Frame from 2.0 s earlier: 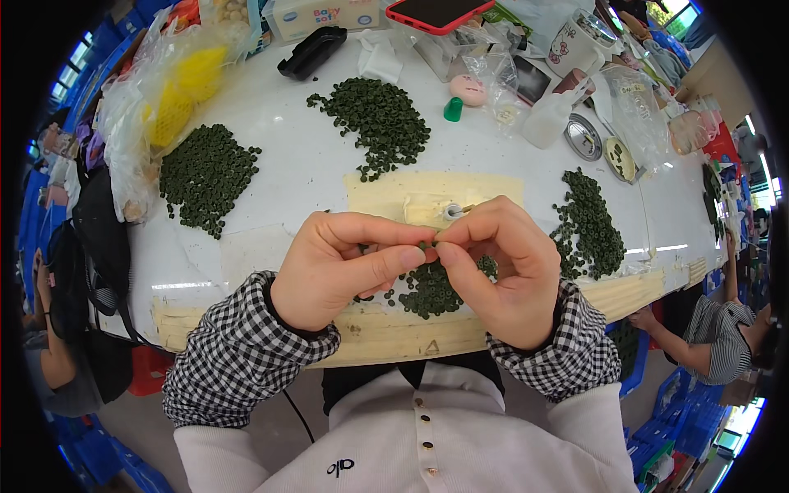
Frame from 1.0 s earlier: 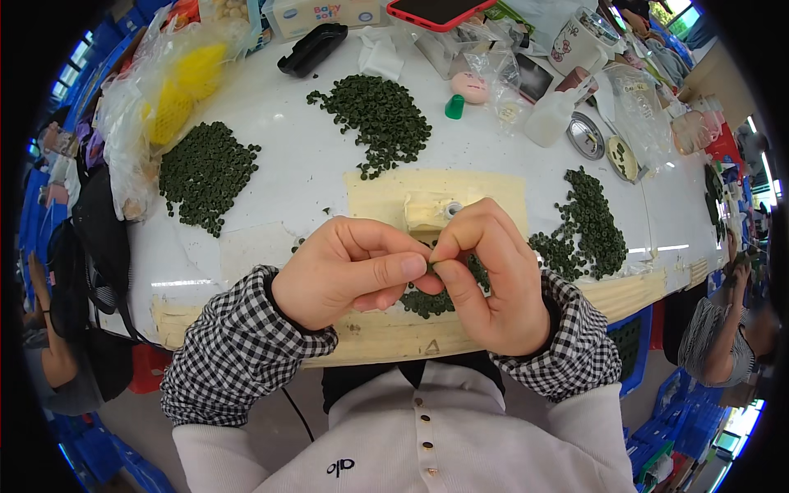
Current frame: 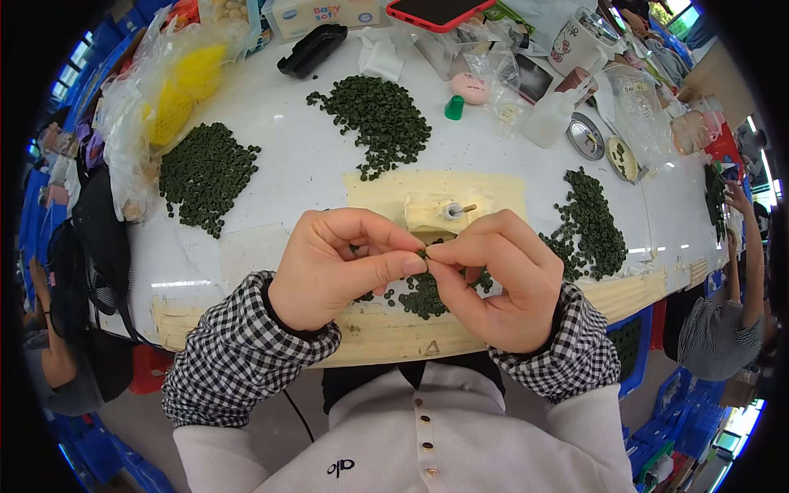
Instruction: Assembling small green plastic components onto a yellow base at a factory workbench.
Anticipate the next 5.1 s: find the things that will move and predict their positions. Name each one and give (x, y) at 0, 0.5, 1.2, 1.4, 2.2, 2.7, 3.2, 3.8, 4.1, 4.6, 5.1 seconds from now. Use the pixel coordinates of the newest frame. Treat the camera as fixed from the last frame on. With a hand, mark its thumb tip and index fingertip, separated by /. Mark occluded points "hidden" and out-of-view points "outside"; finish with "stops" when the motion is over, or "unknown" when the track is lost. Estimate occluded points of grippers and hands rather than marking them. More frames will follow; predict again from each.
small green plastic piece: (422, 253) (417, 250) (424, 275) (420, 273) (421, 267) (418, 271) (414, 258) hidden hidden hidden hidden
left hand: (414, 265)/(412, 249) (412, 265)/(409, 247) (413, 282)/(420, 275) (410, 279)/(417, 273) (407, 275)/(414, 268) (392, 277)/(404, 264) (377, 266)/(391, 253) (339, 203)/(354, 182) (318, 176)/(340, 160) (344, 184)/(376, 194) (340, 179)/(361, 167)
right hand: (442, 266)/(442, 252) (440, 270)/(434, 253) (431, 281)/(433, 264) (430, 281)/(432, 262) (436, 275)/(434, 260) (436, 274)/(435, 255) (434, 272)/(433, 259) (418, 284)/(416, 276) (422, 280)/(421, 272) (430, 290)/(423, 275) (419, 285)/(406, 271)

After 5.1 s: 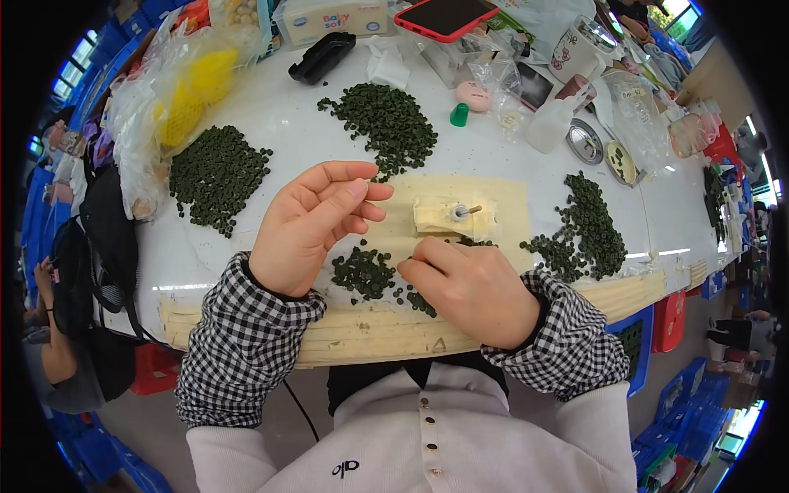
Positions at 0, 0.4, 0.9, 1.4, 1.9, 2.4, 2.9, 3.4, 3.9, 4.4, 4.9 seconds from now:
left hand: (355, 180)/(373, 170) (352, 176)/(368, 173) (354, 177)/(371, 174) (357, 176)/(372, 174) (394, 215)/(407, 220) (399, 236)/(408, 227) (394, 232)/(401, 222) (391, 220)/(407, 217) (381, 219)/(404, 219) (393, 237)/(406, 229) (401, 254)/(411, 234)
right hand: (428, 284)/(416, 271) (418, 293)/(420, 287) (420, 288)/(420, 279) (420, 280)/(422, 273) (433, 249)/(441, 241) (422, 253)/(430, 242) (426, 253)/(424, 237) (435, 250)/(438, 237) (439, 247)/(437, 231) (441, 249)/(446, 239) (442, 251)/(442, 242)

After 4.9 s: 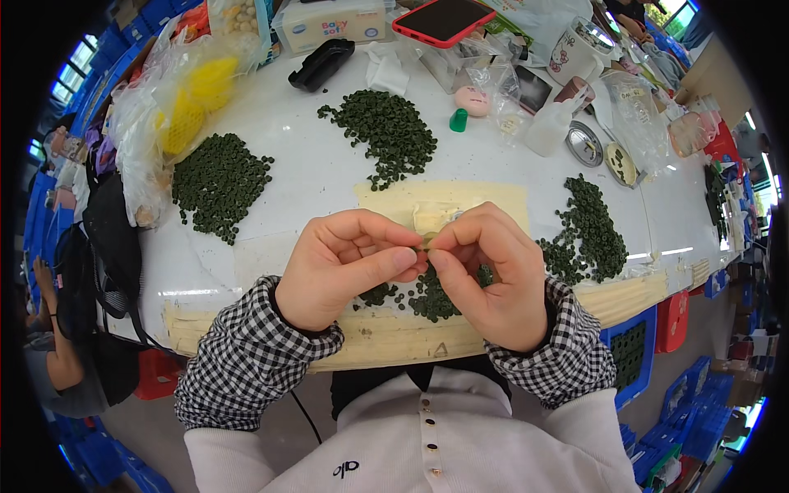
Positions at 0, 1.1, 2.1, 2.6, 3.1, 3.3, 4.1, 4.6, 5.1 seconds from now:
small green plastic piece: (427, 248) (417, 250) (420, 268) (423, 263) (421, 267) (421, 263) (365, 249) stops
left hand: (401, 261)/(410, 241) (400, 264)/(406, 240) (406, 270)/(419, 268) (407, 274)/(414, 265) (407, 281)/(413, 265) (406, 275)/(413, 261) (352, 259)/(345, 255) (350, 234)/(344, 232) (329, 239)/(322, 233)
right hand: (441, 258)/(440, 248) (434, 261)/(431, 248) (433, 273)/(431, 255) (437, 269)/(428, 256) (439, 276)/(429, 260) (436, 273)/(427, 256) (418, 296)/(426, 288) (420, 309)/(425, 302) (426, 306)/(428, 299)

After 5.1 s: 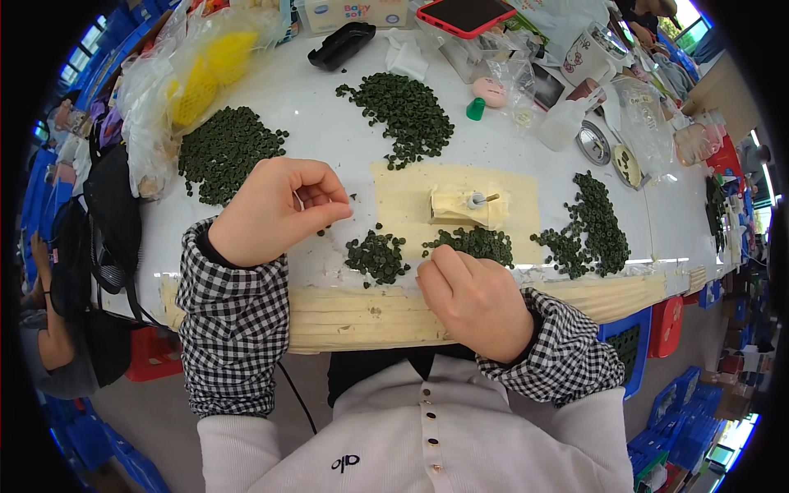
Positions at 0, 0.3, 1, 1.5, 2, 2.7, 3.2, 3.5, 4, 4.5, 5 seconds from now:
small green plastic piece: hidden hidden hidden hidden hidden hidden hidden hidden hidden (449, 269) (458, 256)
left hand: (343, 214)/(336, 209) (316, 237)/(310, 222) (341, 238)/(340, 231) (342, 205)/(348, 204) (364, 216)/(388, 225) (378, 246)/(398, 243) (349, 210)/(359, 199) (245, 181)/(243, 167) (350, 196)/(347, 187) (429, 223)/(435, 224) (430, 246)/(448, 238)
right hand: (436, 289)/(438, 282) (451, 285)/(446, 271) (466, 287)/(453, 264) (470, 285)/(461, 266) (474, 281)/(457, 258) (466, 273)/(451, 259) (466, 270)/(457, 255) (464, 271)/(458, 259) (460, 272)/(460, 262) (460, 274)/(460, 258) (468, 262)/(456, 252)

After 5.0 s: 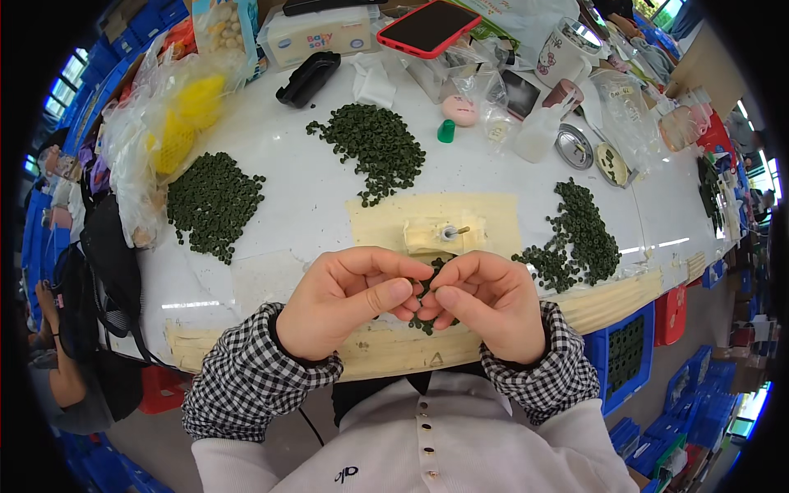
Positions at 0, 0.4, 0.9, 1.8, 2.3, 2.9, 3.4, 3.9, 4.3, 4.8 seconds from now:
small green plastic piece: (433, 290) (427, 287) (418, 291) (416, 291) (422, 294) (421, 294) (421, 293) (406, 290) (373, 276) hidden
left hand: (403, 285)/(422, 273) (402, 290)/(414, 274) (402, 304)/(407, 283) (403, 302)/(404, 284) (404, 297)/(406, 276) (406, 301)/(415, 294) (403, 303)/(411, 294) (390, 301)/(392, 295) (358, 277)/(356, 268) (372, 209)/(378, 185)
right hand: (442, 296)/(431, 286) (438, 297)/(432, 282) (435, 294)/(434, 280) (430, 298)/(427, 282) (429, 298)/(433, 284) (440, 303)/(434, 281) (433, 301)/(431, 286) (437, 298)/(436, 287) (413, 311)/(421, 303) (421, 307)/(433, 303)

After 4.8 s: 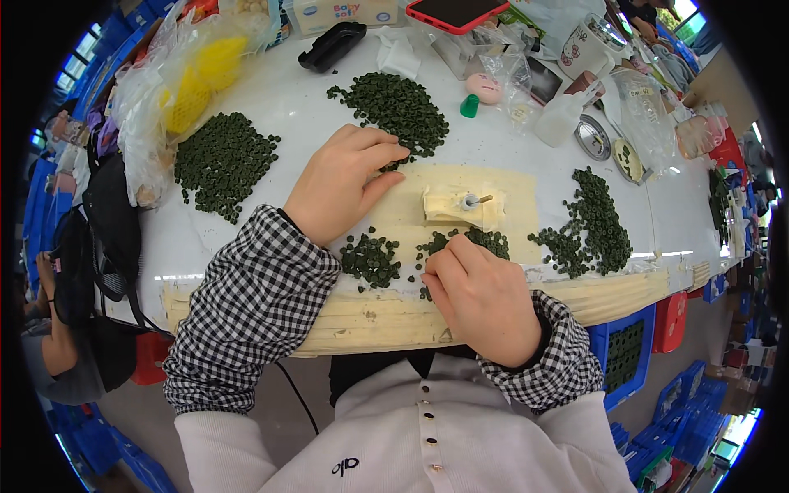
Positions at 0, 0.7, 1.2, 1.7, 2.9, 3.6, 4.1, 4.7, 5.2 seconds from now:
bunch of small green plastic pieces: (407, 150) (421, 147) (392, 164) (358, 186) hidden (358, 170) stops
left hand: (390, 177)/(399, 153) (422, 172)/(440, 156) (371, 195)/(378, 188) (353, 193)/(369, 181) (385, 189)/(396, 175) (414, 230)/(427, 234) (412, 229)/(422, 227) (407, 234)/(419, 226) (412, 255)/(422, 233)
right hand: (434, 280)/(447, 277) (440, 285)/(451, 282) (453, 283)/(463, 279) (445, 290)/(446, 282) (441, 294)/(442, 286) (452, 265)/(456, 253) (444, 262)/(456, 248) (451, 255)/(454, 240) (450, 256)/(453, 242)

